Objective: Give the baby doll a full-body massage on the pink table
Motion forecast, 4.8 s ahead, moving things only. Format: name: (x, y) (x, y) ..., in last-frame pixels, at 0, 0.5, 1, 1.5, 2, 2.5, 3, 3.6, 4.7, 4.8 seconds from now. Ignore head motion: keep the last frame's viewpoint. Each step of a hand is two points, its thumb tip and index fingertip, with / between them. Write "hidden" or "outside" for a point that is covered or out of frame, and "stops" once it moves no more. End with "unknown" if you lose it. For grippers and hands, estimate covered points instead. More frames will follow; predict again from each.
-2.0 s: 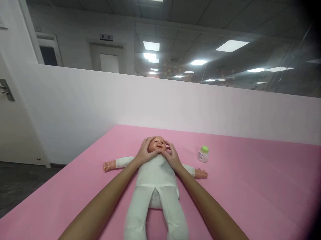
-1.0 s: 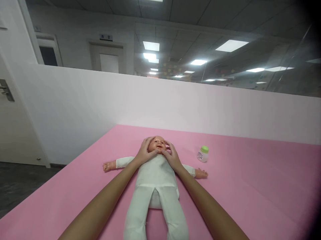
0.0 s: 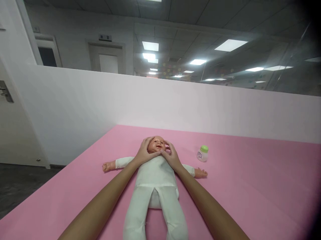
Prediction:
left hand: (160, 152)/(155, 137) (157, 146)/(155, 137) (157, 147)/(155, 137) (157, 147)/(155, 137) (159, 150)/(155, 137) (156, 146)/(155, 137) stops

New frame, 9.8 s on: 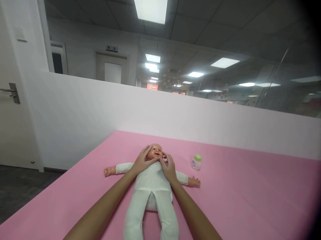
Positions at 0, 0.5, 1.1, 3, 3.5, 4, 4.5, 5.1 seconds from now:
left hand: (155, 159)/(152, 146) (145, 164)/(147, 156) (181, 158)/(177, 163) unknown
right hand: (162, 158)/(162, 152) (169, 167)/(167, 171) (188, 165)/(187, 161) (190, 155)/(188, 155) (188, 154)/(186, 150) (175, 147)/(171, 140) (149, 174)/(148, 158) (145, 178)/(143, 163)

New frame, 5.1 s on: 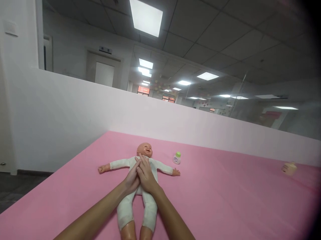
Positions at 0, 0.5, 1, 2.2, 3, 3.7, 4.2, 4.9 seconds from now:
left hand: (141, 159)/(146, 155) (142, 159)/(150, 155) (142, 159)/(149, 160) (128, 163)/(121, 157) (136, 163)/(136, 161) (145, 172)/(146, 162) (142, 170)/(146, 169) (144, 171)/(147, 163)
right hand: (138, 167)/(136, 157) (139, 167)/(137, 156) (148, 165)/(146, 159) (161, 166)/(162, 165) (156, 166)/(156, 163) (147, 171)/(147, 162) (148, 170)/(148, 167) (147, 172)/(147, 163)

